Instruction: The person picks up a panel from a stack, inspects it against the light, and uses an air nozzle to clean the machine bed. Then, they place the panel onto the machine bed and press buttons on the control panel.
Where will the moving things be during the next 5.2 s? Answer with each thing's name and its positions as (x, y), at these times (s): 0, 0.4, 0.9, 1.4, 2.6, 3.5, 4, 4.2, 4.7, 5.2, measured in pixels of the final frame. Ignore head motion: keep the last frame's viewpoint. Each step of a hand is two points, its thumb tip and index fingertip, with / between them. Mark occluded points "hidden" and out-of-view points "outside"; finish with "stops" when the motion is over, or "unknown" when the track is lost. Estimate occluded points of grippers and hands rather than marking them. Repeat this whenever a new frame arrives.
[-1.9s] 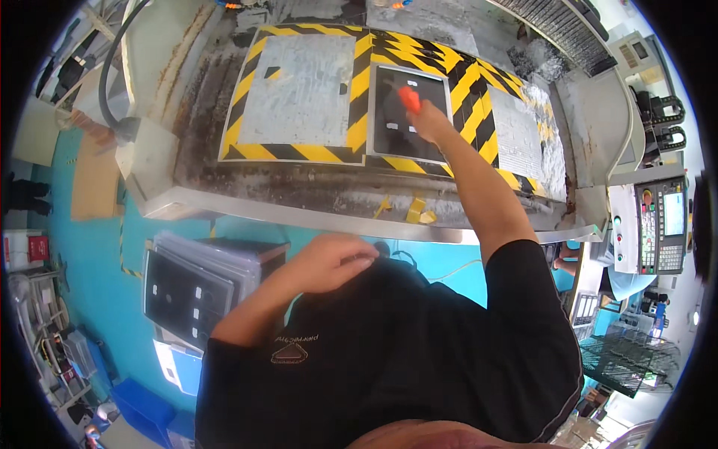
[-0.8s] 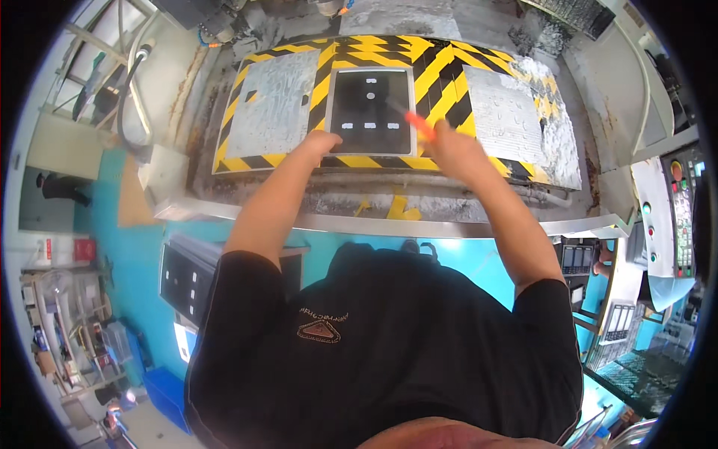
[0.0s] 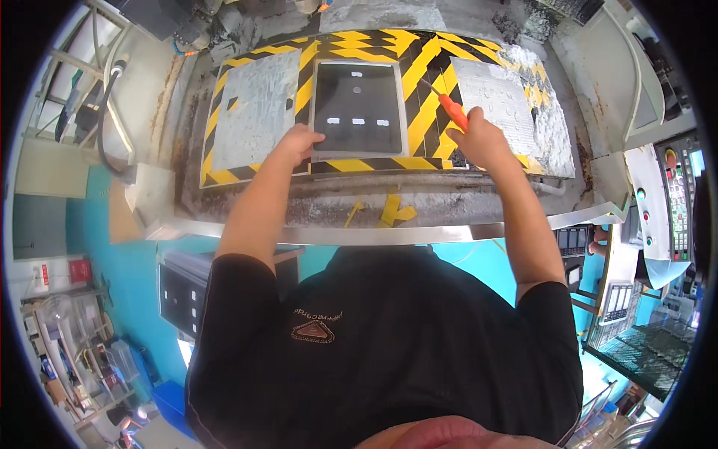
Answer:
orange air blow gun: (454, 112) (495, 136) (494, 173) (507, 251) stops
black panel with white labels: (358, 106) (345, 94) (217, 93) (330, 327) outside outside outside (292, 448) outside outside
clear plastic offcut frame: (358, 107) (345, 96) (219, 94) (308, 327) outside hidden hidden hidden hidden hidden
left hand: (322, 135)/(316, 132) (302, 124)/(304, 115) (231, 171)/(230, 157) (322, 327)/(314, 290) outside outside outside/(334, 445) outside/(324, 444) outside/(306, 447) outside
right hand: (448, 137)/(467, 129) (480, 151)/(487, 168) (466, 201)/(477, 195) (356, 347)/(347, 308) outside outside outside (317, 447)/(307, 444) (328, 440)/(312, 431) outside/(348, 432)

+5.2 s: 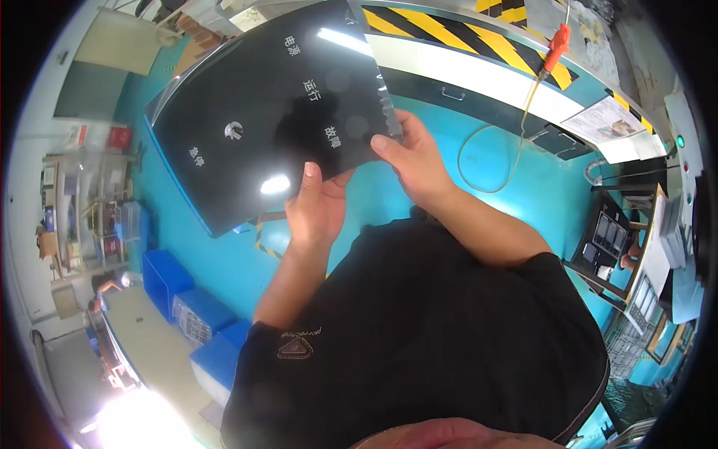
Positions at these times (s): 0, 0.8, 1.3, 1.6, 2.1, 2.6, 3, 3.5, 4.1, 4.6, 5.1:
orange air blow gun: (558, 47) (558, 47) (558, 47) (558, 47) (558, 47) (558, 47) (558, 47) (558, 42) (579, 56) (476, 55) (602, 38)
black panel with white labels: (269, 114) (311, 127) (337, 131) (344, 135) (356, 134) (362, 139) (371, 146) (343, 123) (355, 81) (361, 6) outside
left hand: (308, 161)/(316, 129) (348, 184)/(346, 158) (361, 195)/(360, 179) (367, 198)/(367, 178) (372, 197)/(375, 183) (373, 200)/(373, 187) (373, 200)/(370, 187) (355, 176)/(350, 160) (351, 110)/(357, 98) (357, 35)/(359, 30) (520, 8)/outside
right hand: (375, 137)/(376, 112) (418, 87)/(434, 59) (386, 83)/(389, 35) (374, 78)/(374, 36) (387, 69)/(394, 55) (392, 75)/(405, 58) (391, 80)/(398, 42) (533, 44)/(566, 43) (572, 43)/(562, 40) (473, 74)/(483, 71) (560, 35)/(567, 2)

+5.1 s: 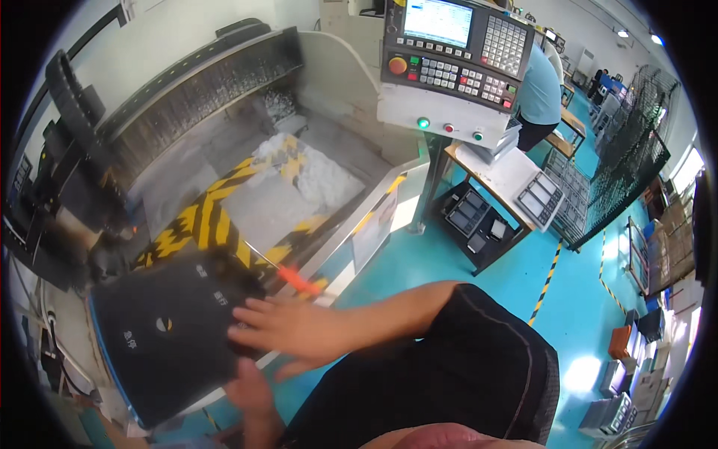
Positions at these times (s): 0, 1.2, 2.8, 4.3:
orange air blow gun: (297, 281) hidden hidden (337, 442)
black panel with white labels: (179, 327) (307, 196) (332, 194) outside
left hand: (240, 353)/(215, 334) (306, 268)/(288, 246) (326, 261)/(309, 240) outside
right hand: (280, 358)/(246, 316) (512, 71)/(529, 68) (503, 93)/(512, 87) (350, 446)/(347, 432)

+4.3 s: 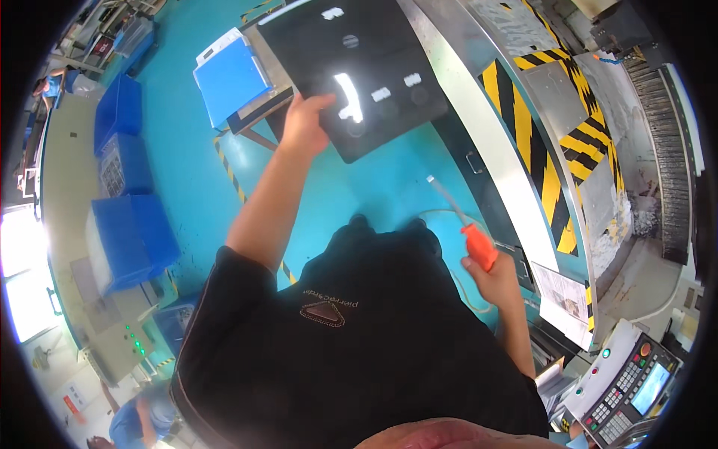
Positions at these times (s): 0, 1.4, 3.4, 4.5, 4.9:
orange air blow gun: (480, 247) (581, 200) stops
black panel with white labels: (359, 65) (392, 2) outside outside outside
left hand: (332, 96)/(329, 81) outside (341, 38)/(379, 6) (326, 42)/(355, 29) (299, 16)/outside
right hand: (468, 257)/(479, 255) (436, 36)/(461, 34) (346, 18)/(362, 5) (331, 19)/(347, 0) (323, 27)/outside

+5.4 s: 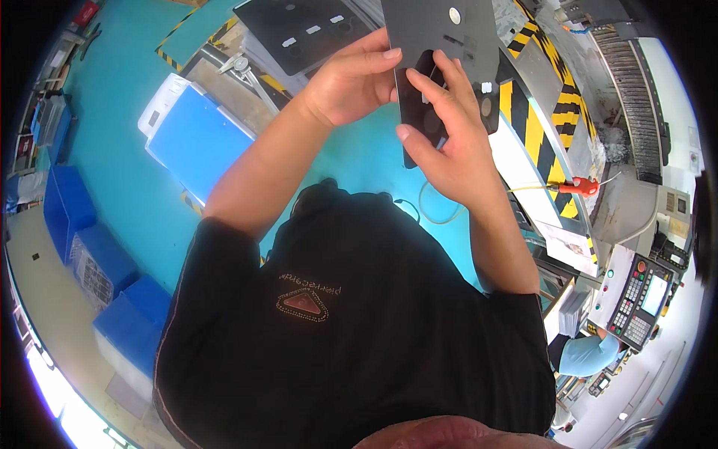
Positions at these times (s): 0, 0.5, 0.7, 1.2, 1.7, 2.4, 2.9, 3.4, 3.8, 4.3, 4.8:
orange air blow gun: (581, 186) (581, 186) (581, 186) (581, 186) (581, 186) (581, 186) (509, 173) (427, 164) (368, 162) (411, 207) (441, 225)
black panel with white labels: (444, 47) (441, 45) (441, 43) (403, 72) (429, 103) (383, 189) (367, 185) (342, 189) (310, 177) hidden hidden
left hand: (392, 52)/(423, 34) (393, 42)/(421, 28) (389, 38)/(418, 25) (337, 98)/(363, 64) (234, 176)/(206, 160) (359, 206)/(359, 198) (346, 203)/(344, 194) (324, 202)/(323, 195) (300, 185)/(296, 178) (289, 157)/(282, 143) (365, 191)/(364, 187)
right hand: (407, 130)/(413, 77) (406, 140)/(409, 86) (406, 145)/(409, 88) (466, 145)/(465, 128) (478, 158)/(472, 147) (438, 208)/(443, 203) unknown

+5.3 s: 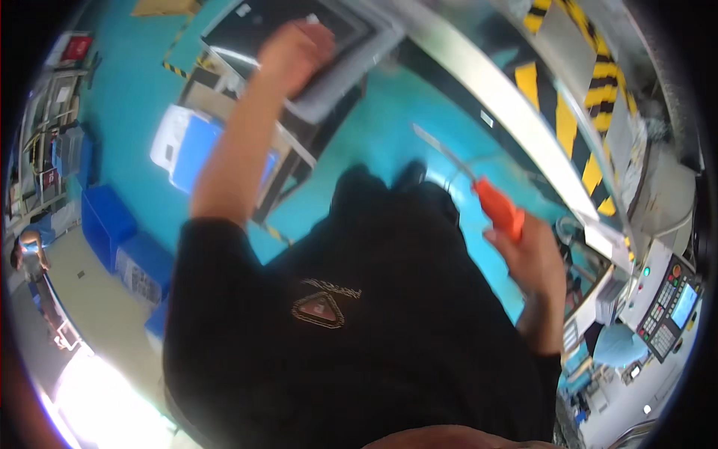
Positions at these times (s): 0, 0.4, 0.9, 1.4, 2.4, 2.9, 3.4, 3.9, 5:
orange air blow gun: (499, 209) (533, 116) (531, 135) (621, 81) (616, 61) (652, 191) stops
black panel with white labels and clear border: (269, 28) (253, 48) (254, 34) (270, 31) (258, 30) outside (586, 38) (570, 46) (568, 50)
left hand: (310, 41)/(318, 25) (226, 85)/(211, 94) (233, 76)/(236, 81) (252, 52)/(250, 60) (226, 56)/(236, 64) outside (574, 5)/(571, 8) (553, 22)/(548, 12) (544, 25)/(556, 20)
right hand: (486, 233)/(504, 229) (516, 143)/(524, 144) (522, 158)/(529, 161) (612, 103)/(615, 113) (604, 62)/(601, 76) (682, 187)/(685, 186) (611, 77)/(606, 75) (595, 82)/(593, 83) (593, 83)/(590, 84)

